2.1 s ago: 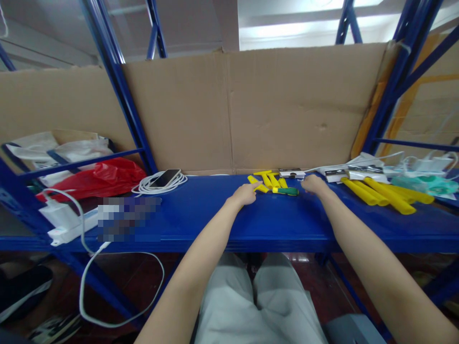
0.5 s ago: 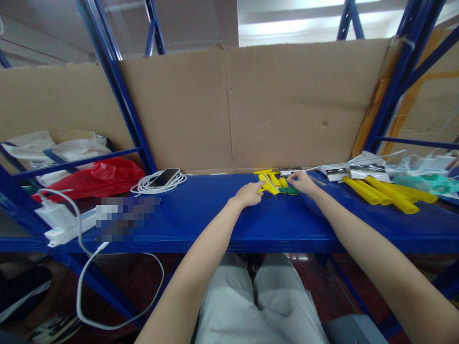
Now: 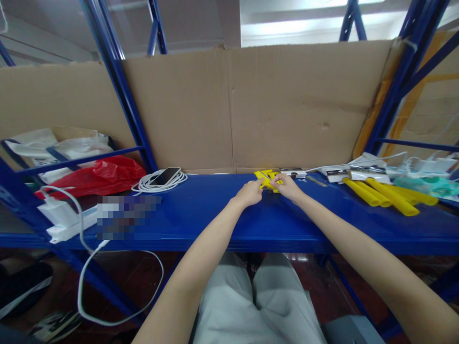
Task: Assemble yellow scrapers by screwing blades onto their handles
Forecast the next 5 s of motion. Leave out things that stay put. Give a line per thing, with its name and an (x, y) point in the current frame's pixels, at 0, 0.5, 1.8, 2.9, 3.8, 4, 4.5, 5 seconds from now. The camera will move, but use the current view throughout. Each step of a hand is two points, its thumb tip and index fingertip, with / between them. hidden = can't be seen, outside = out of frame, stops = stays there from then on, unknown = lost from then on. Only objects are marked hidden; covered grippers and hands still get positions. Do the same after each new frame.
yellow scraper handle: (263, 184) (263, 184) (263, 181) (251, 191) stops
left hand: (261, 190)/(263, 179) (261, 190)/(264, 179) (260, 188)/(267, 175) (257, 179)/(254, 167) (261, 181)/(260, 169) (261, 181)/(259, 170) (262, 181)/(261, 170) (263, 181)/(264, 171)
right hand: (271, 182)/(272, 184) (271, 182)/(271, 183) (271, 175)/(275, 176) (305, 182)/(303, 179) (301, 184)/(300, 183) (299, 185)/(300, 181) (301, 184)/(300, 185) (291, 177)/(288, 176)

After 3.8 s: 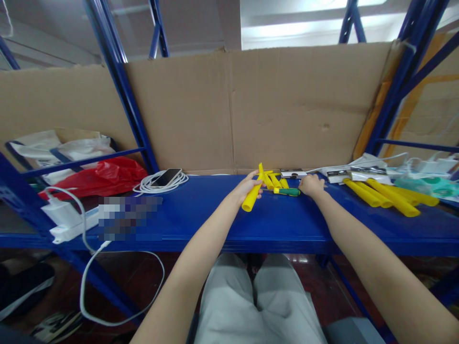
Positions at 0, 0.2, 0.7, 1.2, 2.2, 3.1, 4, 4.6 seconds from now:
green and yellow screwdriver: (285, 191) (285, 191) (285, 191) (285, 191) (285, 191) (283, 191) (287, 167) (284, 170)
left hand: (261, 181)/(260, 170) (261, 181)/(260, 171) (262, 182)/(261, 171) (263, 182)/(264, 172) (268, 188)/(270, 177) (256, 180)/(254, 171) (256, 182)/(255, 174) (256, 183)/(258, 174)
right hand: (301, 185)/(300, 184) (299, 186)/(300, 182) (301, 185)/(300, 186) (292, 178)/(289, 176) (272, 176)/(276, 174) (286, 195)/(286, 191) (292, 164)/(298, 160) (290, 166)/(295, 162)

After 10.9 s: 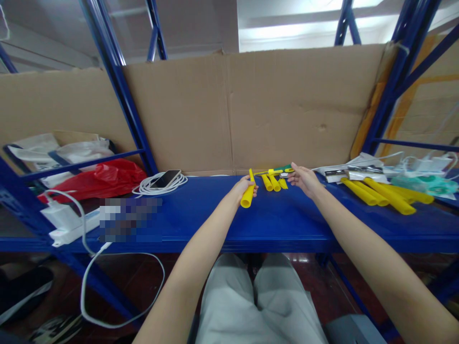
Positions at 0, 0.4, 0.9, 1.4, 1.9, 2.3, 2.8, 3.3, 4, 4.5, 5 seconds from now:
green and yellow screwdriver: (278, 170) (279, 171) (278, 169) (279, 170) (278, 170) (280, 172) (279, 172) (278, 173) (279, 172) (281, 172) (281, 180)

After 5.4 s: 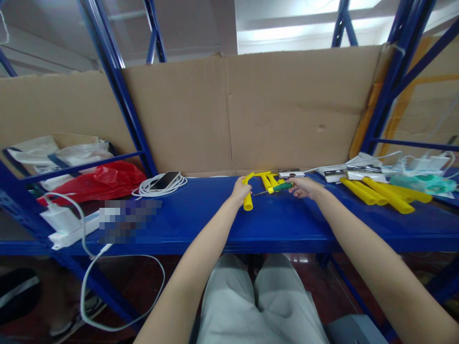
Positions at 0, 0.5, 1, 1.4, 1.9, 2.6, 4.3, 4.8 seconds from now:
black and white cardboard blade sleeve: (289, 174) (289, 174) (289, 174) (289, 174) (289, 173) (287, 156) (255, 168) (266, 168)
left hand: (253, 188)/(245, 176) (254, 193)/(250, 181) (251, 191)/(253, 182) (253, 188)/(259, 184) (254, 188)/(258, 184) (255, 184)/(257, 178) (237, 176)/(237, 171) (252, 193)/(247, 186)
right hand: (285, 181)/(285, 184) (288, 185)/(291, 189) (295, 184)/(298, 189) (303, 175)/(308, 173) (292, 174)/(299, 170) (288, 164)/(283, 165) (268, 170)/(272, 173) (278, 167)/(281, 170)

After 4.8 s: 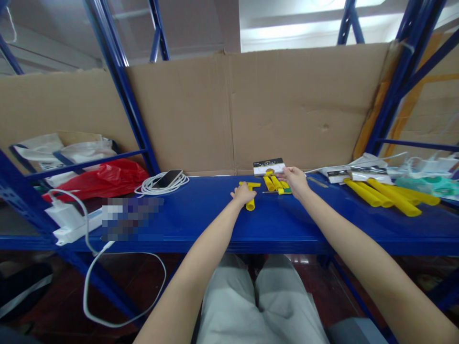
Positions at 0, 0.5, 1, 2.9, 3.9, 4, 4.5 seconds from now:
yellow scraper handle: (250, 196) (248, 195) (240, 187) (266, 185) (267, 195) stops
black and white cardboard blade sleeve: (269, 167) (268, 168) (267, 169) (256, 170) (260, 167) stops
left hand: (254, 193)/(249, 185) (252, 195)/(253, 184) (240, 179)/(237, 173) unknown
right hand: (281, 167)/(284, 170) (282, 167)/(283, 170) (279, 169)/(282, 171) (268, 173)/(272, 175) (270, 172)/(276, 175) (271, 172)/(276, 175) (270, 172)/(273, 171)

